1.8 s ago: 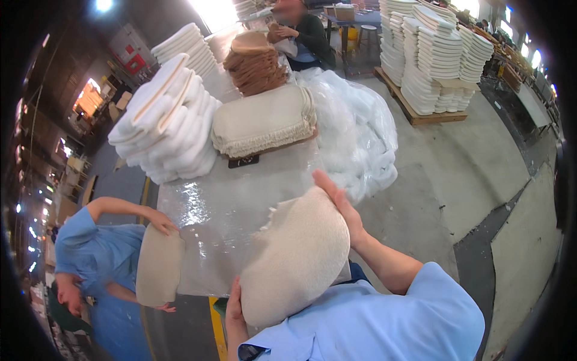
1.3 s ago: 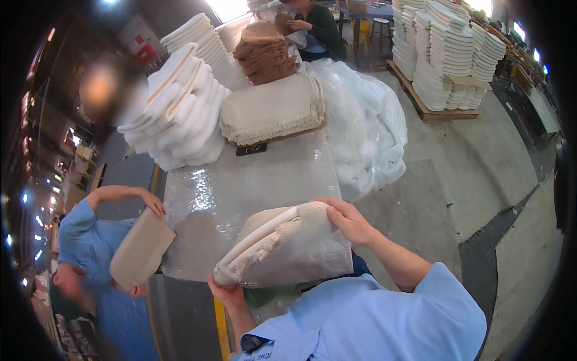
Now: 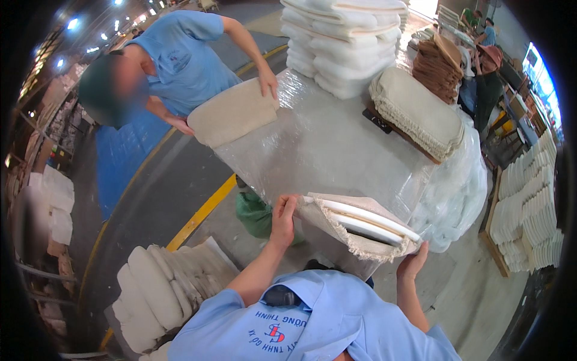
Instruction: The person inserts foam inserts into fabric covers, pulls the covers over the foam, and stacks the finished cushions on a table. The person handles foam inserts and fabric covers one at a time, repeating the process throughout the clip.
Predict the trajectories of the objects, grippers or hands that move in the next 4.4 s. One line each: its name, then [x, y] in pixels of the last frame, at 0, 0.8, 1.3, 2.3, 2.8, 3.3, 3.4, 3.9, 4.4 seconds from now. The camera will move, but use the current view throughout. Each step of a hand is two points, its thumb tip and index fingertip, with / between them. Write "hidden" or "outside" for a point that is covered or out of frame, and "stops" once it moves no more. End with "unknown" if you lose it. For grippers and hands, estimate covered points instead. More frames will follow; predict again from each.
beige covered cushion: [359, 227] [367, 212] [373, 212] [372, 206] [369, 204] [379, 195] [383, 198] [366, 198] [359, 206]
left hand: [292, 198]/[298, 197] [365, 170]/[365, 161] [372, 156]/[367, 149] [366, 140]/[363, 146] [363, 145]/[361, 147] [349, 183]/[348, 186] [337, 223]/[331, 229] [326, 228]/[307, 217] [333, 243]/[314, 225]
right hand: [427, 243]/[418, 237] [384, 210]/[389, 195] [382, 154]/[379, 140] [375, 141]/[374, 142] [368, 143]/[365, 147] [389, 138]/[386, 137] [404, 143]/[398, 141] [427, 151]/[415, 150] [415, 163]/[400, 164]

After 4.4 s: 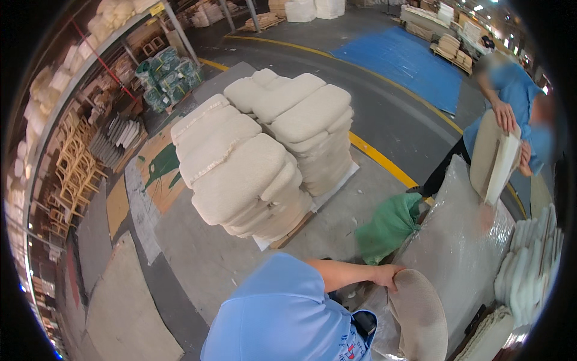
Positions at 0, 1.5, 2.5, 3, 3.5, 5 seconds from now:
beige covered cushion: [419, 316] [242, 179] [237, 175] [223, 148] [208, 80] hidden
left hand: [394, 295]/[411, 276] [204, 195]/[209, 195] [189, 131]/[201, 132] [194, 138]/[198, 142] [162, 168]/[171, 168] [293, 301]/[302, 301]
right hand: outside/[442, 350] [214, 211]/[217, 189] [259, 199]/[266, 196] [237, 164]/[247, 161] [229, 85]/[237, 85] [282, 359]/[286, 357]

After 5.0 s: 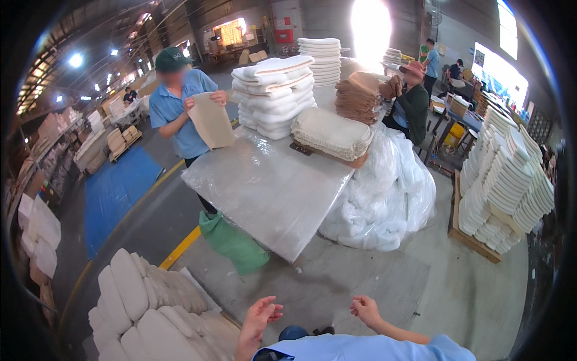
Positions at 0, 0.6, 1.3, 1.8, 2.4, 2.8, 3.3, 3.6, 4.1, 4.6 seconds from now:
white foam insert: [275, 67] [275, 67] [281, 67] [269, 71] [291, 66] [292, 178] [293, 213] [294, 215] [291, 214] [293, 195]
left hand: [269, 304]/[271, 298] [295, 203]/[294, 202] [275, 181]/[274, 185] [284, 197]/[280, 205] [244, 132]/[244, 134] [237, 193]/[241, 195] [240, 227]/[248, 233] [231, 228]/[230, 240] [233, 235]/[244, 243] [228, 226]/[240, 222]
right hand: [352, 301]/[350, 299] [362, 205]/[359, 209] [315, 54]/[315, 62] [297, 51]/[297, 54] [326, 57]/[320, 59] [320, 156]/[316, 158] [329, 191]/[327, 195] [330, 175]/[331, 180] [321, 172]/[321, 183] [339, 159]/[326, 170]

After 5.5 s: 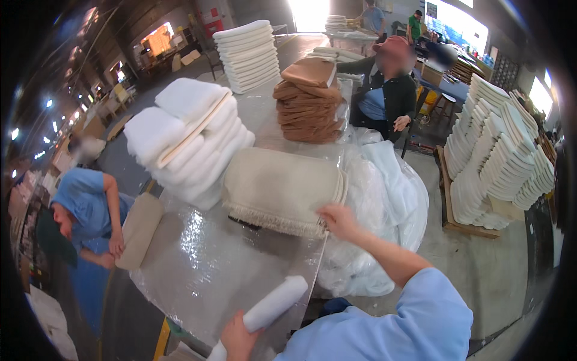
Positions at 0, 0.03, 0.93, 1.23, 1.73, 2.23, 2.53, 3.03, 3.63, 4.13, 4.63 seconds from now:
white foam insert: [261, 314] [263, 312] [258, 319] [263, 337] [266, 340] stops
beige fabric cover: [284, 187] [289, 185] [256, 183] [245, 216] [253, 233] [253, 242] [232, 259] [232, 279] [241, 283] [213, 271] [250, 273]
left hand: [262, 329]/[242, 313] [263, 326]/[242, 310] [259, 330]/[247, 320] [262, 348]/[257, 337] [268, 354]/[262, 343] [206, 288]/[193, 268] [186, 265]/[187, 260] [235, 294]/[238, 290] [239, 293]/[241, 287] [182, 282]/[187, 271] [177, 311]/[203, 293]
right hand: [320, 221]/[317, 216] [325, 213]/[321, 209] [250, 171]/[253, 168] [228, 178]/[230, 173] [227, 196]/[228, 192] [219, 220]/[217, 218] [226, 218]/[225, 216] [280, 272]/[271, 264] [232, 274]/[230, 270] [257, 298]/[251, 291] [273, 255]/[267, 250]

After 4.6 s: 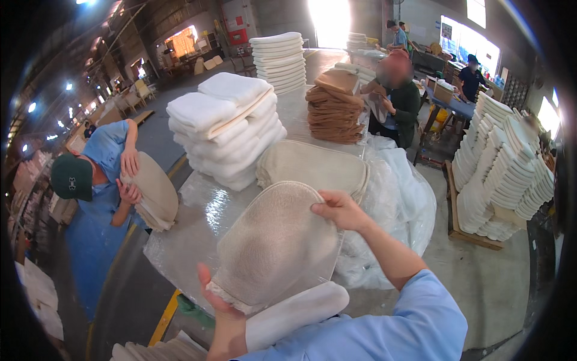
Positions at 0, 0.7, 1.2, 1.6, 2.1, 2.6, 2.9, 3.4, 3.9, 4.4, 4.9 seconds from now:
beige fabric cover: [273, 244] [286, 310] [272, 319] [256, 324] [238, 325] [253, 318] [257, 318] [275, 324] [251, 339] [240, 322] [255, 337]
left hand: [203, 270]/[231, 254] [256, 322]/[261, 312] [248, 336]/[248, 332] [232, 348]/[233, 342] [223, 349]/[230, 343] [226, 342]/[235, 338] [232, 336]/[236, 335] [243, 343]/[231, 329] [227, 339]/[227, 331] [251, 312]/[253, 303] [245, 331]/[248, 323]
right hand: [306, 210]/[300, 208] [221, 302]/[229, 305] [236, 338]/[254, 336] [226, 341]/[238, 337] [208, 346]/[211, 341] [225, 331]/[224, 332] [225, 329]/[224, 330] [309, 292]/[291, 297] [297, 311]/[274, 316] [273, 298]/[250, 296] [296, 336]/[281, 336]

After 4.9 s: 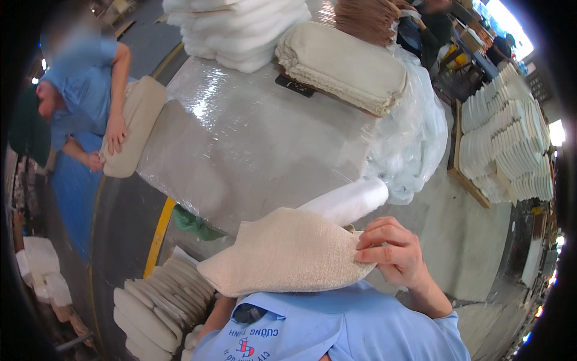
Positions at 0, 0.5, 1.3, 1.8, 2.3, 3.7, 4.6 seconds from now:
beige fabric cover: [288, 253] [309, 254] [321, 249] [316, 255] [319, 252] [317, 248] [318, 236]
left hand: [264, 241]/[265, 231] [278, 224]/[285, 212] [339, 222]/[357, 209] [351, 222]/[355, 219] [358, 244]/[338, 249] [359, 241]/[351, 233] [361, 243]/[347, 234]
right hand: [368, 255]/[358, 257] [367, 279]/[361, 277] [380, 282]/[384, 258] [351, 253]/[350, 238] [348, 254]/[365, 239] [346, 252]/[348, 244] [348, 243]/[344, 241]

